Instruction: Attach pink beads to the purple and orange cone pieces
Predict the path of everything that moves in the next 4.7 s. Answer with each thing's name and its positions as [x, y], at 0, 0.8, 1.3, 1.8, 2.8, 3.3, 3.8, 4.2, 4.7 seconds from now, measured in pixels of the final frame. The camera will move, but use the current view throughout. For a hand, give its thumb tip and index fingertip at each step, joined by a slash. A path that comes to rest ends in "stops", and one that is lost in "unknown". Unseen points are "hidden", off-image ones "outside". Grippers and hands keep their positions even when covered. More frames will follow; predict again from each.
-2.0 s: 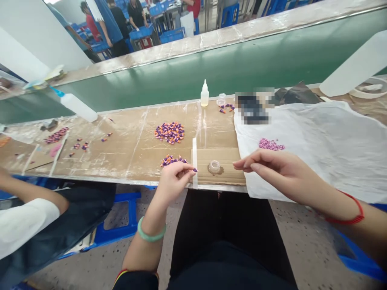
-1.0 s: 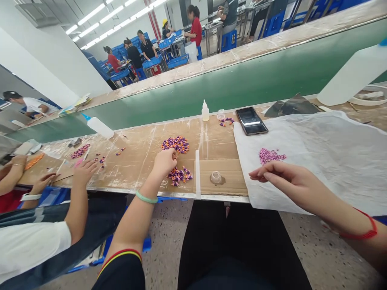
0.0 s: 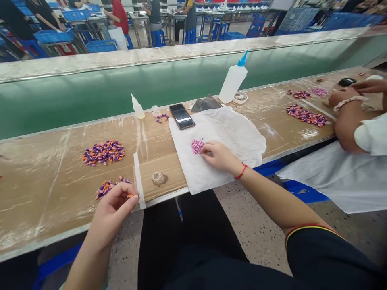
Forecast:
purple and orange cone piece: [132, 196] [152, 210] [187, 197] [182, 200] [172, 207] [173, 202] [170, 210] [168, 204] [166, 203]
pink bead: hidden hidden [185, 175] [183, 184] [169, 195] [172, 196] [171, 198] [169, 198] [166, 198]
left hand: [138, 194]/[134, 199] [152, 203]/[152, 213] [187, 187]/[187, 174] [182, 193]/[185, 185] [172, 198]/[172, 204] [173, 197]/[171, 206] [173, 198]/[169, 207] [166, 201]/[167, 209] [160, 199]/[164, 208]
right hand: [203, 155]/[202, 157] [201, 157]/[203, 159] [186, 175]/[190, 181] [186, 182]/[186, 189] [170, 198]/[172, 203] [176, 197]/[179, 204] [175, 196]/[175, 207] [172, 197]/[174, 202] [169, 200]/[171, 203]

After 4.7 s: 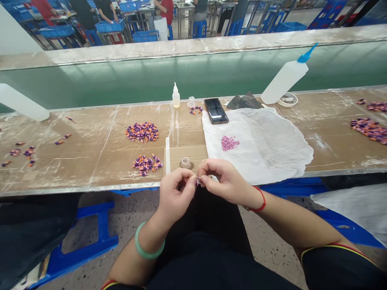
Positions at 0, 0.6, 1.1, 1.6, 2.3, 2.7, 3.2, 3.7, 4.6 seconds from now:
purple and orange cone piece: [198, 181] [178, 173] [177, 173] [179, 175] [181, 179] [182, 180] [184, 179] [182, 175] hidden
pink bead: [199, 177] hidden hidden [186, 173] [186, 179] [187, 180] [188, 180] [186, 174] hidden
left hand: [194, 176]/[195, 185] [182, 171]/[181, 173] [182, 172]/[179, 173] [183, 179]/[180, 176] [185, 185]/[180, 179] [185, 184]/[181, 180] [188, 183]/[184, 181] [186, 176]/[183, 175] [151, 139]/[153, 142]
right hand: [201, 180]/[203, 182] [192, 161]/[197, 160] [191, 161]/[195, 159] [186, 172]/[191, 176] [189, 178]/[191, 183] [191, 179]/[191, 186] [190, 179]/[194, 186] [200, 160]/[197, 164] [218, 160]/[215, 164]

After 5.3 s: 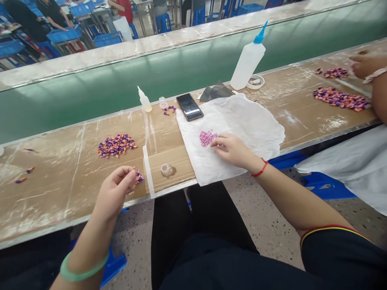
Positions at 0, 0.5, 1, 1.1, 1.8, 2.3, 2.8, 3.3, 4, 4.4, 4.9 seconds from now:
purple and orange cone piece: [133, 169] [152, 191] [170, 200] [174, 197] [195, 174] [194, 177] [171, 182] [161, 183] [156, 182] [155, 187] [157, 188]
pink bead: hidden hidden hidden hidden [196, 169] [195, 172] [187, 170] [176, 169] [164, 168] [161, 184] [162, 186]
left hand: [140, 172]/[134, 175] [160, 191]/[155, 194] [170, 194]/[170, 201] [175, 190]/[174, 199] [196, 172]/[197, 178] [193, 174]/[194, 181] [173, 176]/[172, 181] [164, 183]/[163, 184] [160, 182]/[158, 182] [159, 191]/[155, 187] [161, 192]/[155, 189]
right hand: [216, 148]/[212, 150] [211, 148]/[207, 150] [206, 145]/[206, 150] [206, 145]/[206, 150] [200, 167]/[199, 175] [198, 171]/[202, 176] [190, 168]/[194, 174] [170, 166]/[174, 170] [166, 168]/[170, 172] [159, 183]/[167, 187] [162, 183]/[168, 188]

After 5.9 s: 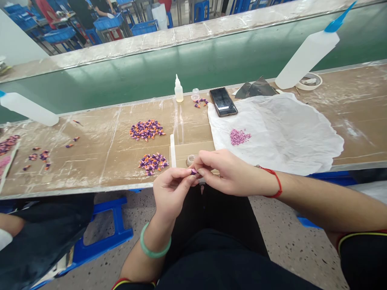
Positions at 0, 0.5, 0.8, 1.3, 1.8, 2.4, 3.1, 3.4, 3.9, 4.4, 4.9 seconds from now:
purple and orange cone piece: [193, 172] [189, 171] [164, 163] hidden hidden hidden hidden hidden hidden hidden hidden
purple and orange cone piece: hidden hidden hidden [146, 139] [145, 137] [183, 170] [186, 179] [185, 178] [191, 180] [217, 177] [211, 181]
left hand: [197, 176]/[193, 173] [192, 173]/[190, 171] [164, 160]/[163, 159] [147, 139]/[146, 141] [148, 139]/[144, 137] [184, 168]/[180, 172] [187, 176]/[184, 180] [184, 176]/[183, 180] [193, 178]/[190, 183] [218, 174]/[216, 179] [213, 178]/[210, 184]
right hand: [200, 171]/[204, 178] [210, 158]/[208, 163] [228, 153]/[229, 157] [227, 154]/[228, 157] [244, 141]/[240, 145] [238, 147]/[236, 150] [239, 146]/[237, 148] [237, 149]/[238, 152] [237, 150]/[235, 155] [240, 151]/[240, 154] [237, 151]/[236, 156]

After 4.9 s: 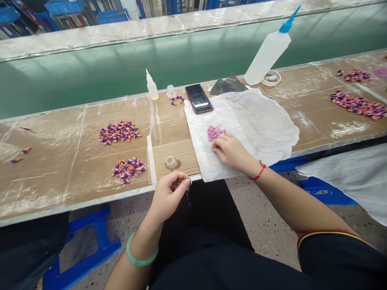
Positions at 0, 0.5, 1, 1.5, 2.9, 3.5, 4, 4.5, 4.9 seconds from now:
purple and orange cone piece: [190, 183] [202, 179] [203, 178] [200, 178] [173, 178] [162, 178] [168, 184] stops
pink bead: hidden [206, 170] [205, 173] [206, 172] hidden [171, 171] [175, 181] stops
left hand: [191, 180]/[189, 186] [203, 174]/[203, 180] [204, 174]/[205, 182] [200, 175]/[199, 181] [173, 176]/[171, 178] [165, 183]/[162, 180] [172, 188]/[168, 185] stops
right hand: [214, 148]/[214, 153] [209, 165]/[212, 174] [209, 169]/[210, 180] [210, 170]/[212, 176] [177, 160]/[180, 160] [171, 171]/[177, 173] [175, 179]/[180, 184] [177, 181]/[182, 187] [179, 181]/[182, 190]

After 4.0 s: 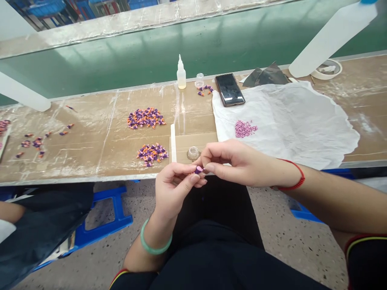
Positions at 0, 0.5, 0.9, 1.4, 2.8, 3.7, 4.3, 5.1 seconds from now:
purple and orange cone piece: [198, 170] [199, 170] [201, 170] [178, 162] hidden hidden hidden hidden
purple and orange cone piece: hidden hidden hidden hidden [129, 125] [216, 170] [225, 175] [220, 179]
pink bead: [203, 169] [203, 169] [205, 170] [182, 163] hidden hidden hidden hidden
pink bead: hidden hidden hidden hidden hidden [228, 167] [226, 170] [220, 171]
left hand: [203, 174]/[196, 171] [205, 174]/[197, 171] [206, 175]/[199, 172] [178, 164]/[177, 161] [133, 127]/[131, 126] [221, 173]/[212, 172] [229, 172]/[222, 177] [231, 173]/[217, 179]
right hand: [204, 167]/[209, 173] [206, 169]/[211, 176] [208, 169]/[210, 178] [248, 130]/[243, 132] [242, 140]/[243, 145] [229, 162]/[233, 170] [230, 166]/[228, 178] [223, 174]/[223, 183]

